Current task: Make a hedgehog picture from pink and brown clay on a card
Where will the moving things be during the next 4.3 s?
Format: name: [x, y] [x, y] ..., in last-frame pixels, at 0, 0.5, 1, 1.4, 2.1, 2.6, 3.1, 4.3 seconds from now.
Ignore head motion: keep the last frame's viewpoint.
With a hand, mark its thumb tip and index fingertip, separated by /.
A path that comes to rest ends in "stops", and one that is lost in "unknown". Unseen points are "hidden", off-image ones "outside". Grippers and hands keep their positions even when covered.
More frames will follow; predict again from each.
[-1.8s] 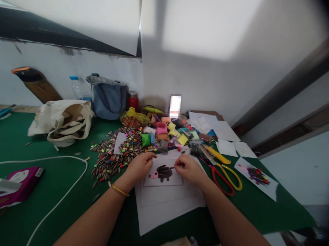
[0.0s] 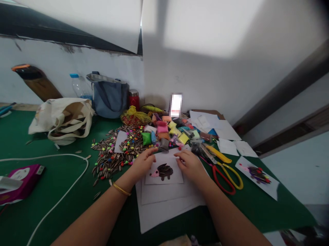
striped sunflower seed: hidden hidden hidden hidden [167, 163] [174, 158] [170, 172] [167, 172]
left hand: [154, 158]/[159, 151] [166, 159]/[168, 154] [152, 148]/[161, 151] [154, 148]/[165, 152] [167, 162]/[166, 166] [152, 164]/[153, 159] stops
right hand: [178, 160]/[173, 157] [165, 167]/[163, 163] [179, 156]/[175, 145] [168, 162]/[164, 160] [168, 164]/[169, 163] [177, 159]/[173, 154] [174, 172]/[170, 173] [169, 173]/[166, 174]

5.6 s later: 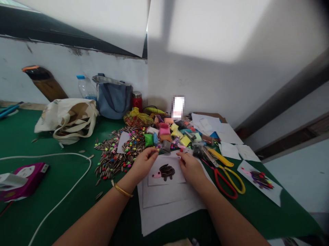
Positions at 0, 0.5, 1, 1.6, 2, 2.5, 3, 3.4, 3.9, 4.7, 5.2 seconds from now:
striped sunflower seed: hidden hidden [171, 165] [170, 165] [176, 161] [175, 171] [173, 171] [172, 171] [171, 170] hidden hidden
left hand: [156, 154]/[157, 153] [151, 149]/[165, 150] [169, 162]/[172, 165] [171, 165]/[168, 168] [164, 157]/[161, 160] [157, 156]/[156, 157] [157, 156]/[156, 157] [157, 158]/[156, 160] [158, 158]/[157, 160] [163, 161]/[163, 161] [159, 162]/[160, 166]
right hand: [182, 160]/[176, 154] [166, 170]/[161, 164] [175, 163]/[171, 164] [171, 167]/[169, 166] [180, 161]/[180, 162] [180, 170]/[176, 170] [177, 170]/[174, 170] [176, 171]/[173, 173] [175, 170]/[172, 171] [179, 162]/[178, 165] [178, 165]/[178, 168]

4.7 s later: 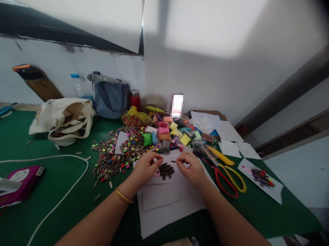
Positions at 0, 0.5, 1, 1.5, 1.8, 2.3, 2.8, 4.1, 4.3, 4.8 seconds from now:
striped sunflower seed: hidden hidden hidden hidden hidden hidden [157, 163] [174, 167] stops
left hand: [162, 161]/[162, 161] [158, 162]/[159, 167] [158, 162]/[160, 166] [158, 162]/[160, 166] [158, 162]/[160, 166] [158, 163]/[160, 166] [142, 144]/[162, 145] [161, 181]/[167, 158] stops
right hand: [179, 162]/[178, 165] [178, 165]/[178, 168] [177, 165]/[177, 168] [176, 165]/[176, 168] [176, 165]/[174, 166] [176, 167]/[171, 167] [170, 167]/[167, 164] [178, 166]/[178, 168] stops

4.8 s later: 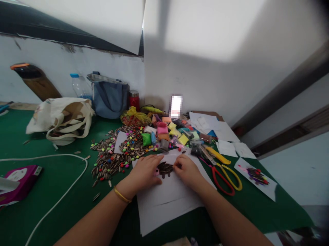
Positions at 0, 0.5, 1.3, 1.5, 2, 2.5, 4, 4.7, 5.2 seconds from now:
small yellow-orange clay ball: hidden [155, 149] [167, 164] [169, 165] [165, 166] hidden hidden [156, 152] [154, 150]
left hand: [160, 180]/[165, 157] [154, 159]/[154, 154] [164, 163]/[164, 165] [167, 166]/[167, 168] [161, 170]/[162, 161] [165, 163]/[165, 162] [161, 164]/[161, 166] [156, 151]/[155, 151] [156, 151]/[153, 149]
right hand: [176, 166]/[176, 169] [179, 161]/[179, 166] [171, 167]/[169, 166] [172, 167]/[170, 169] [176, 168]/[175, 171] [176, 170]/[175, 172] [213, 150]/[210, 149] [183, 140]/[179, 139] [187, 146]/[185, 145]

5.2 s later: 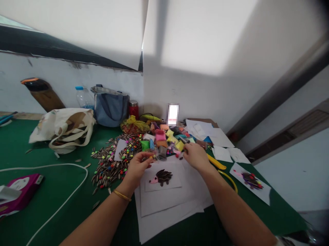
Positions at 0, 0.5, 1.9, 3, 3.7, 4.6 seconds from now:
small pink clay ball: hidden hidden [149, 155] [152, 157] [148, 160] [134, 149]
small red clay ball: hidden hidden hidden hidden [147, 157] [132, 146]
left hand: [154, 158]/[152, 156] [154, 159]/[153, 157] [152, 158]/[152, 154] [149, 158]/[150, 154] [152, 162]/[152, 156] [131, 148]/[133, 144]
right hand: [184, 153]/[182, 152] [170, 153]/[167, 152] [152, 161]/[148, 157] [167, 153]/[163, 152] [151, 160]/[146, 159] [158, 158]/[155, 150]

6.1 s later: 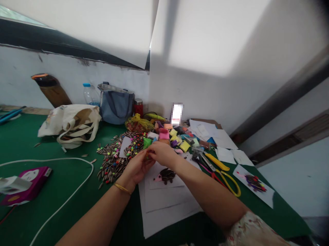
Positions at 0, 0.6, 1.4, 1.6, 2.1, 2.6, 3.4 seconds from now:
small pink clay ball: hidden [150, 154] [149, 153] [149, 153] [153, 157] [157, 164] hidden
small yellow clay ball: [148, 152] [147, 153] [145, 152] [146, 152] [149, 154] [156, 161] [159, 163]
left hand: [147, 151]/[150, 150] [145, 150]/[147, 149] [143, 149]/[145, 148] [144, 149]/[146, 148] [149, 152]/[151, 151] [156, 155]/[158, 155] [161, 157]/[161, 157]
right hand: [150, 153]/[147, 153] [161, 138]/[154, 137] [156, 153]/[155, 153] [157, 149]/[156, 148] [156, 146]/[152, 145] [161, 163]/[159, 152] [162, 164]/[162, 165]

